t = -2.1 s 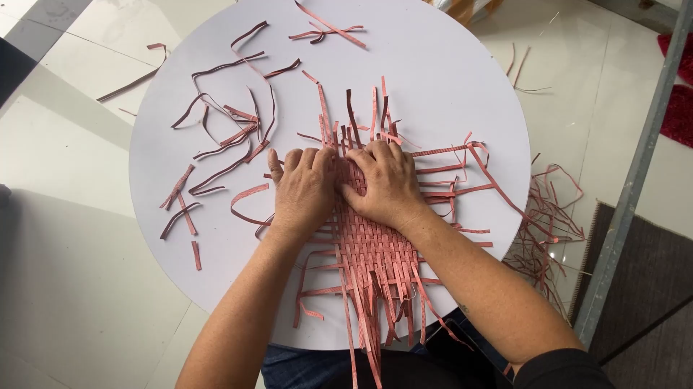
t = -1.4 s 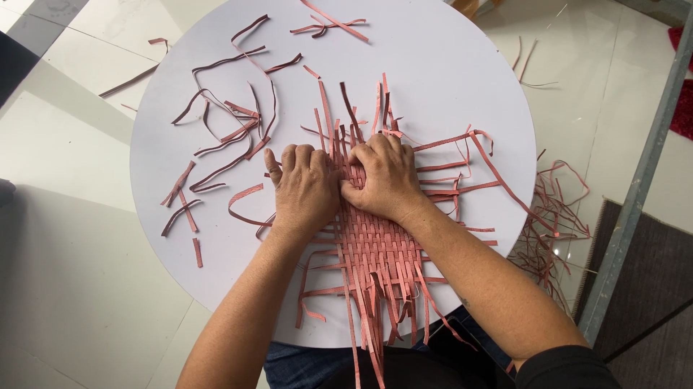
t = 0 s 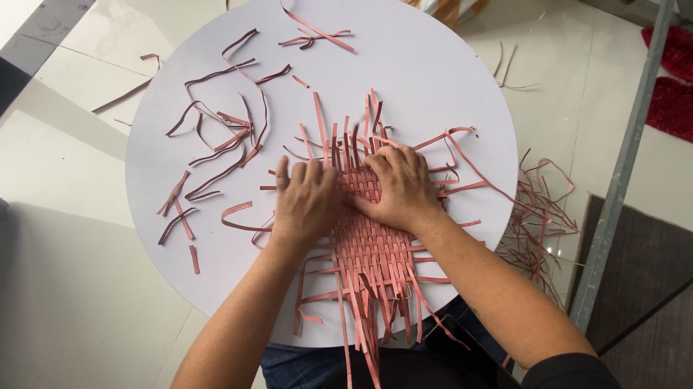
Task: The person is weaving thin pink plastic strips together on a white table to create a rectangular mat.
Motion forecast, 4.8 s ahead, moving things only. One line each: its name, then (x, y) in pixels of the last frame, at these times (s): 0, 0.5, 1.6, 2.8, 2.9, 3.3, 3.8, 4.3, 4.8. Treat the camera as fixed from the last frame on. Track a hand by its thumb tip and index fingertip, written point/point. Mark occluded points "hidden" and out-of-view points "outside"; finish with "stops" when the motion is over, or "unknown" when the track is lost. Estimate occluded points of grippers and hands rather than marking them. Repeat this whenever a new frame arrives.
pink woven mat: (368, 225) (369, 226) (375, 233) (375, 238) (374, 239) (373, 239) (372, 233) stops
left hand: (329, 191)/(329, 184) (346, 195)/(340, 187) (344, 201)/(337, 198) (349, 222)/(337, 208) (352, 222)/(339, 210) (352, 219)/(341, 205) (353, 214)/(340, 205) (349, 216)/(337, 205) (350, 222)/(335, 206)
right hand: (345, 201)/(366, 166) (354, 210)/(365, 172) (372, 212)/(372, 176) (364, 220)/(362, 198) (365, 220)/(362, 198) (364, 219)/(363, 198) (363, 215)/(364, 197) (363, 218)/(359, 196) (361, 217)/(357, 197)

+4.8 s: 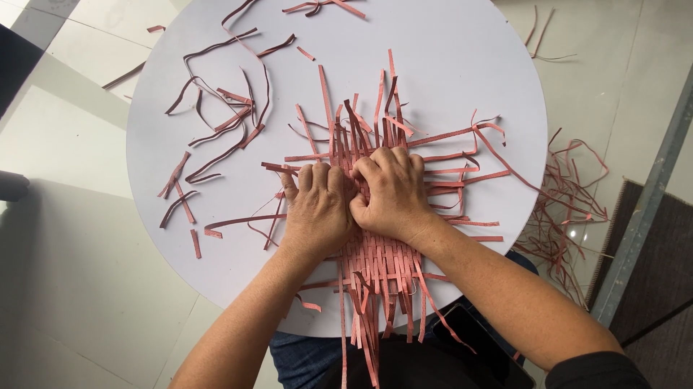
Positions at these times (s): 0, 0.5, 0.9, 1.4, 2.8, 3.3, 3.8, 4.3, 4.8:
left hand: (352, 206)/(338, 188) (355, 200)/(339, 182) (354, 199)/(334, 175) (354, 199)/(334, 182) (371, 199)/(354, 188) (374, 197)/(355, 185) (370, 191)/(356, 188) (377, 187)/(367, 183) (382, 184)/(368, 178)
right hand: (364, 201)/(360, 180) (369, 201)/(361, 169) (366, 199)/(357, 168) (364, 197)/(356, 173) (383, 199)/(377, 171) (381, 194)/(378, 174) (390, 191)/(402, 163) (390, 191)/(393, 166) (392, 193)/(388, 168)

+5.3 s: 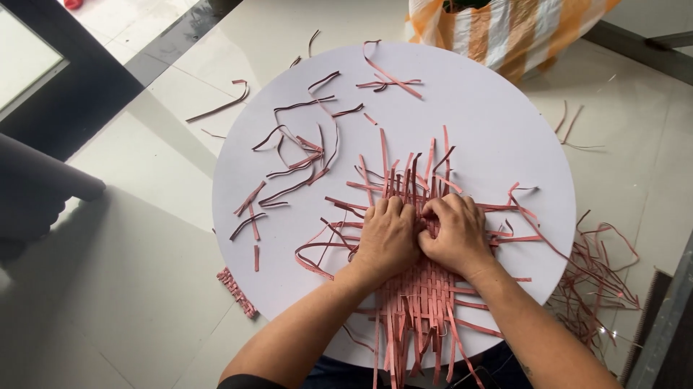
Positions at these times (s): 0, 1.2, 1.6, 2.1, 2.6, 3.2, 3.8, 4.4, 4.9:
left hand: (419, 234)/(407, 223) (430, 234)/(415, 214) (431, 234)/(416, 215) (426, 231)/(414, 215) (380, 207)/(383, 186) (386, 211)/(391, 187) (399, 220)/(385, 204) (402, 221)/(385, 214) (405, 221)/(386, 214)
right hand: (427, 236)/(427, 217) (440, 236)/(447, 217) (443, 232)/(450, 221) (434, 225)/(439, 209) (417, 222)/(417, 197) (417, 224)/(415, 197) (406, 232)/(415, 203) (403, 233)/(421, 213) (405, 233)/(421, 210)

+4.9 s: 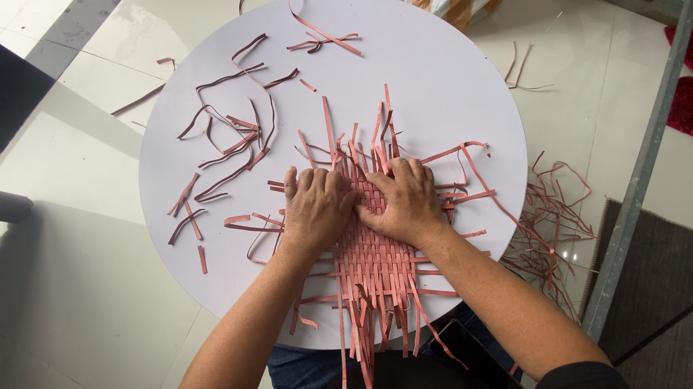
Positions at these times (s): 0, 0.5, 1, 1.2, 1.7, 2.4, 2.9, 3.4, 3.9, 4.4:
left hand: (357, 196)/(336, 192) (341, 199)/(335, 194) (332, 200)/(330, 183) (337, 197)/(333, 183) (340, 202)/(338, 195) (349, 210)/(339, 199) (349, 209)/(347, 190) (347, 204)/(349, 193) (358, 208)/(354, 196) (362, 208)/(354, 192)
right hand: (359, 208)/(371, 182) (359, 191)/(348, 178) (356, 197)/(347, 185) (357, 196)/(348, 186) (356, 198)/(350, 187) (364, 208)/(363, 187) (363, 214)/(361, 190) (366, 217)/(375, 182) (365, 223)/(369, 188) (370, 224)/(377, 197)

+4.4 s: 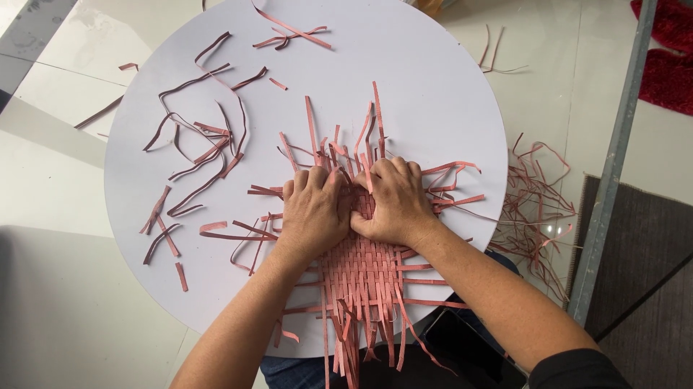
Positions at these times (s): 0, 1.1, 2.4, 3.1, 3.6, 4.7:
pink woven mat: (361, 236) (359, 238) (361, 234) (361, 236) (358, 233) (304, 225)
left hand: (347, 203)/(339, 186) (346, 204)/(339, 194) (343, 197)/(339, 187) (330, 189)/(334, 185) (343, 221)/(324, 183) (204, 261)/(210, 244)
right hand: (357, 218)/(362, 190) (355, 218)/(374, 185) (358, 215)/(352, 183) (357, 213)/(350, 184) (346, 202)/(344, 171) (326, 232)/(360, 201)

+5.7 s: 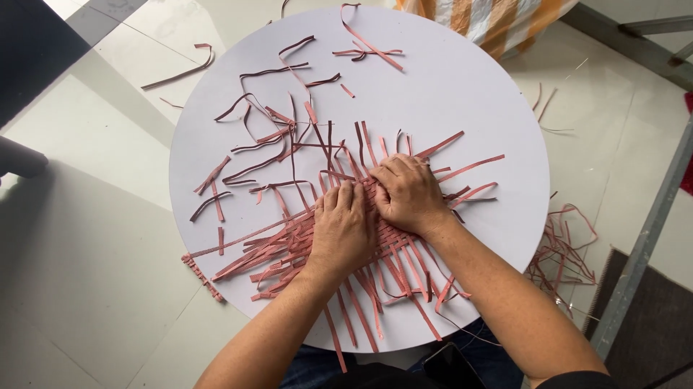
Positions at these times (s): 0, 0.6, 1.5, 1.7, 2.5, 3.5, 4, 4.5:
pink woven mat: (352, 225) (355, 222) (356, 222) (357, 223) (361, 220) (368, 221) (359, 225) (359, 225)
short pink plastic strip: (445, 292) (445, 292) (445, 292) (445, 292) (445, 292) (445, 292) (340, 360) outside
left hand: (374, 219)/(360, 188) (371, 222)/(344, 193) (373, 217)/(354, 191) (373, 216)/(356, 193) (370, 220)/(358, 197) (378, 241)/(375, 230) outside outside
right hand: (381, 188)/(373, 175) (384, 185)/(382, 183) (381, 185)/(380, 180) (382, 182)/(380, 179) (455, 370)/(458, 368) (379, 379)/(372, 349) (341, 361)/(338, 344) outside

